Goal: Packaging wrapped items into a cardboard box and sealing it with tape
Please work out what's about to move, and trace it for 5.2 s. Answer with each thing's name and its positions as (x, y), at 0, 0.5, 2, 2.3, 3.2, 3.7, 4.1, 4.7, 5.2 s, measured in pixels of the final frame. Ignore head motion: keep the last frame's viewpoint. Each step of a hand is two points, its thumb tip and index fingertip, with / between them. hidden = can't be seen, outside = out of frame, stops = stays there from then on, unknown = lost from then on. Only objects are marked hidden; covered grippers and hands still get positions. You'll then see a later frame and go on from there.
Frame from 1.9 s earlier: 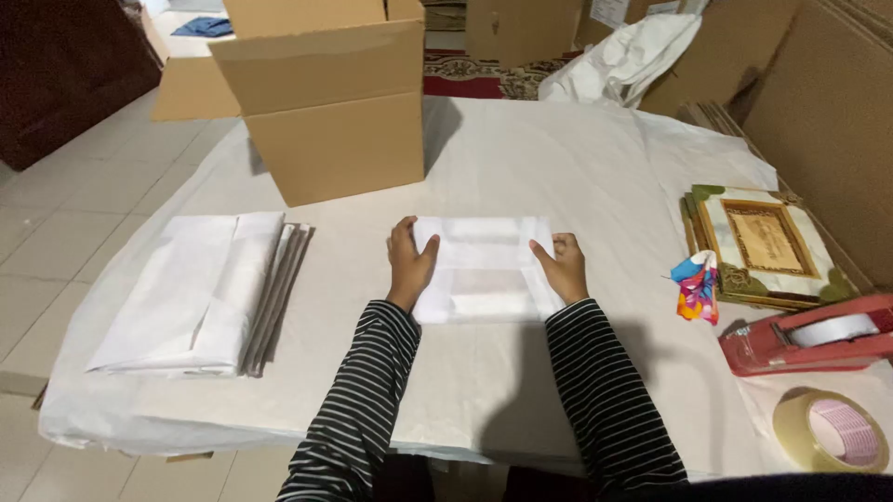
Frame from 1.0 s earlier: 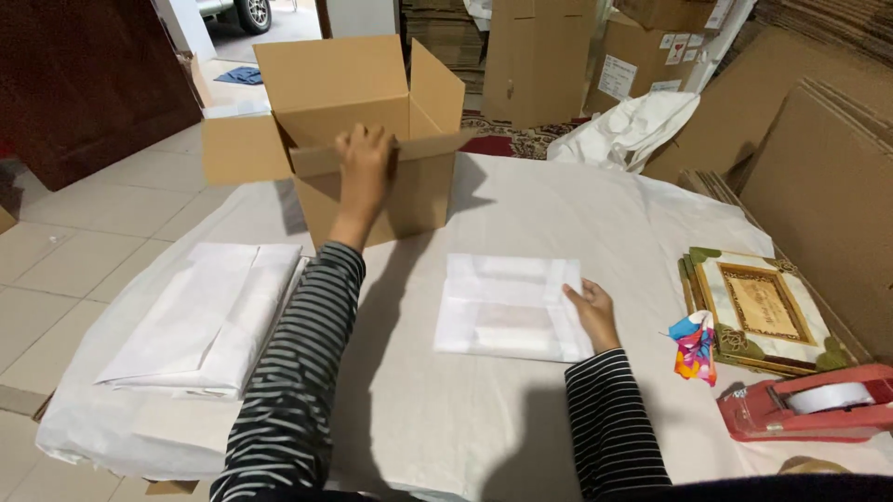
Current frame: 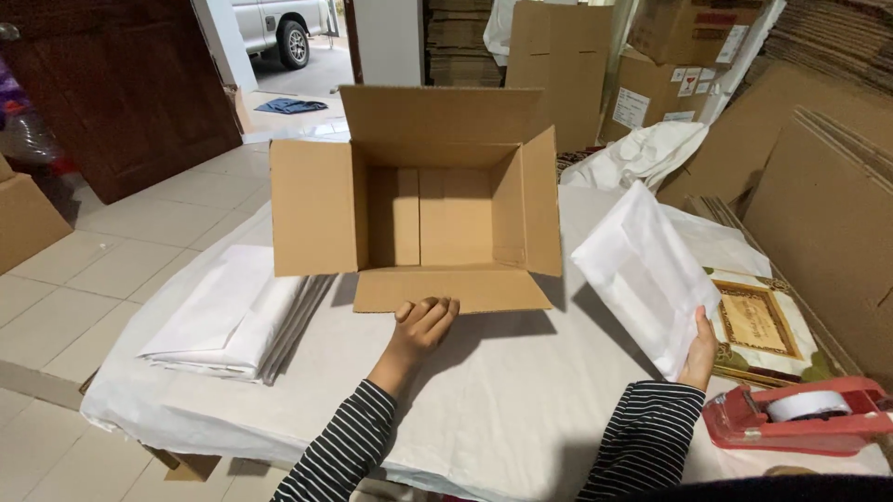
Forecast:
open cardboard box: (435, 209) (519, 258) (460, 385) (448, 400) (401, 344) stops
white paper-wrapped package: (646, 279) (710, 285) (494, 330) (469, 350) (456, 366) (425, 362) stops
left hand: (456, 307)/(456, 309) (479, 379)/(486, 379) outside outside outside/(461, 493) outside/(433, 457) (423, 492)/(424, 464) (253, 376)/(215, 339) (253, 361)/(249, 322)
right hand: (698, 297)/(687, 303) (742, 312)/(721, 308) (584, 256)/(604, 243) (546, 292)/(559, 286) (527, 390)/(561, 381) (497, 375)/(500, 347) (530, 491)/(526, 412) (506, 480)/(490, 443) (504, 471)/(486, 438)

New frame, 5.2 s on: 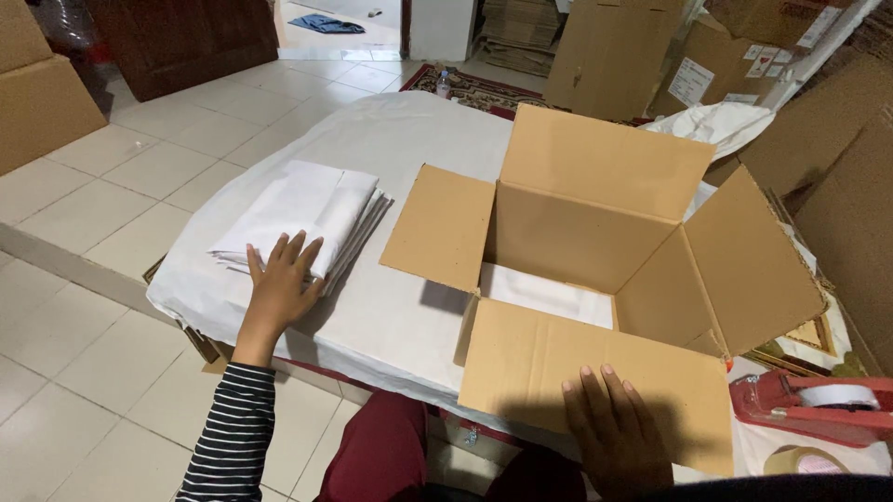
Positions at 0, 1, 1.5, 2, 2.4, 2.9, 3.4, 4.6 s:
white paper-wrapped package: (300, 216) (278, 202) (455, 269) (594, 334) (623, 274) (619, 265) (578, 288) (542, 297)
left hand: (322, 280)/(320, 241) (266, 244)/(275, 218) (397, 391)/(403, 379) (502, 435)/(502, 431) (497, 323)/(509, 259) (490, 485)/(533, 349) (466, 425)/(525, 385) (480, 377)/(526, 345)
right hand: (586, 419)/(569, 386) (572, 445)/(573, 392) (638, 337)/(669, 257) (754, 348)/(702, 295) (729, 298)/(707, 282) (689, 285)/(693, 253) (630, 306)/(642, 274) (596, 313)/(605, 285)

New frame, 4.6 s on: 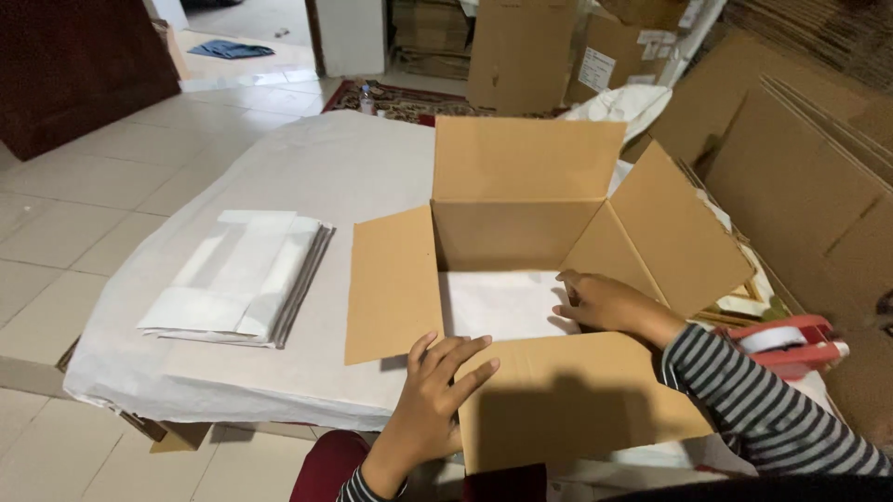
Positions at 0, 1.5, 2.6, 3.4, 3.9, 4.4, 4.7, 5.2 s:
white paper-wrapped package: (502, 304) (486, 319) stops
white paper-wrapped package: (234, 272) (234, 272) (223, 275) (219, 266) (219, 263) (212, 233) (384, 214) (569, 232)
left hand: (457, 404)/(497, 363) (216, 334)/(188, 333) (207, 325)/(206, 330) (192, 300)/(188, 314) (217, 282)/(195, 288) (167, 290)/(153, 286) (286, 288)/(294, 279) (467, 269)/(469, 233)
right hand: (556, 310)/(559, 280) (538, 318)/(532, 314) (538, 319)/(532, 315) (537, 316)/(531, 315) (537, 314)/(530, 314) (536, 309)/(532, 278) (613, 192)/(553, 194) (636, 216)/(627, 192)

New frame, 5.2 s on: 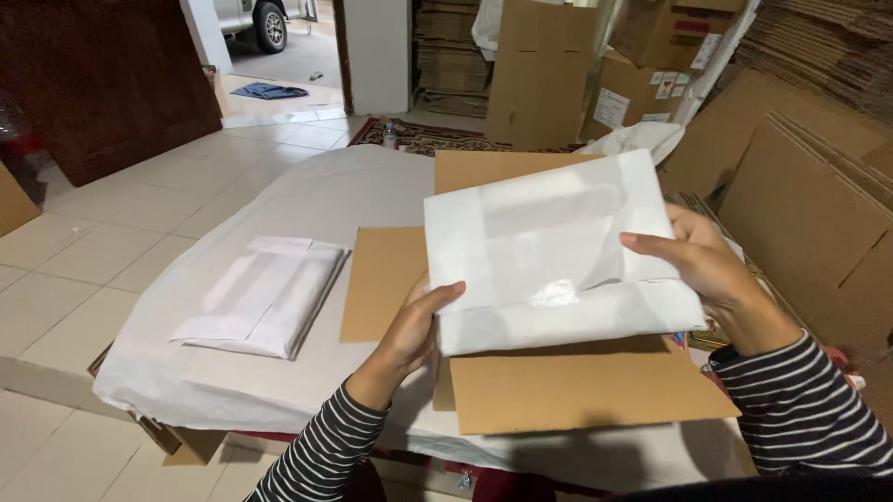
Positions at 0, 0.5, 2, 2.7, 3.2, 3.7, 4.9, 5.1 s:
white paper-wrapped package: (558, 254) (567, 256) (516, 332) stops
white paper-wrapped package: (265, 293) (265, 293) (265, 293) (265, 293) (265, 293) (258, 286) (247, 225) (378, 234)
left hand: (461, 285)/(467, 254) (495, 386)/(483, 347) (491, 444)/(491, 392) (478, 378)/(478, 337) (231, 336)/(224, 340) (242, 322)/(213, 341) (192, 305)/(159, 267) (284, 306)/(274, 248)
right hand: (621, 239)/(614, 218) (613, 248)/(618, 209) (547, 332)/(582, 285) (537, 361)/(564, 373) (539, 366)/(561, 373) (538, 365)/(557, 373) (564, 341)/(575, 306) (622, 259)/(604, 227)

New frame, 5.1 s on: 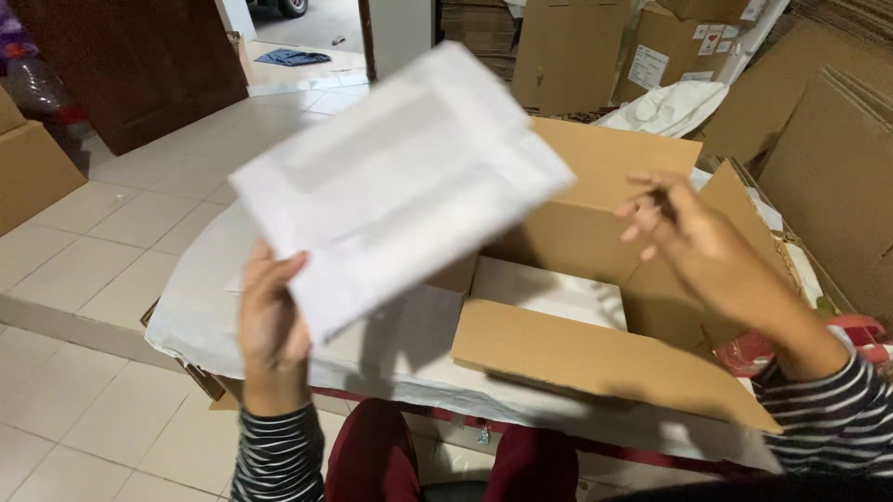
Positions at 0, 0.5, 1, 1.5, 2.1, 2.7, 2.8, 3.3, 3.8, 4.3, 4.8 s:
white paper-wrapped package: (398, 188) (604, 220) (658, 217) (570, 273) (554, 312) (538, 295) stops
white paper-wrapped package: (310, 250) (310, 250) (310, 250) (310, 250) (310, 250) (310, 250) (310, 250) (310, 250) (301, 247) (302, 243) (273, 210)
left hand: (310, 258)/(300, 204) (487, 261)/(482, 209) (541, 379)/(530, 327) (535, 403)/(532, 348) (536, 401)/(518, 362) (539, 374)/(528, 326) (524, 373)/(529, 326) (281, 306)/(277, 303) (276, 276)/(272, 279) (290, 262)/(276, 262) (253, 257)/(234, 247)
right hand: (646, 215)/(629, 183) (715, 230)/(709, 228) (741, 251)/(766, 212) (635, 287)/(646, 263) (619, 341)/(642, 349) (583, 340)/(585, 328) (575, 344)/(591, 341) (576, 340)/(586, 330) (572, 340)/(582, 330) (566, 349)/(579, 337) (565, 348)/(575, 329)

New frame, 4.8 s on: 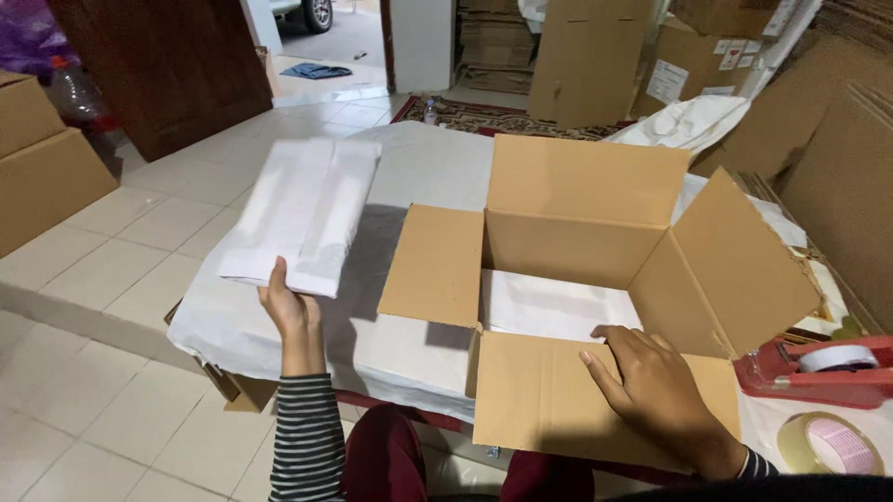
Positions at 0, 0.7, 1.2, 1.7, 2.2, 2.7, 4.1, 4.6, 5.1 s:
white paper-wrapped package: (304, 213) (589, 225) (670, 252) (693, 232) (671, 254) (624, 283) (587, 288) stops
left hand: (283, 259)/(264, 249) (473, 260)/(491, 231) (536, 310)/(544, 280) (547, 406)/(579, 371) (535, 419)/(549, 391) (585, 406)/(578, 390) (396, 283)/(361, 251) (352, 290)/(383, 265) (510, 317)/(535, 313)
right hand: (588, 357)/(598, 339) (790, 236)/(733, 217) (816, 259)/(849, 222) (816, 252)/(865, 232) (802, 273)/(840, 259) (723, 351)/(751, 348) (819, 260)/(831, 230) (709, 291)/(650, 292) (766, 310)/(672, 325)

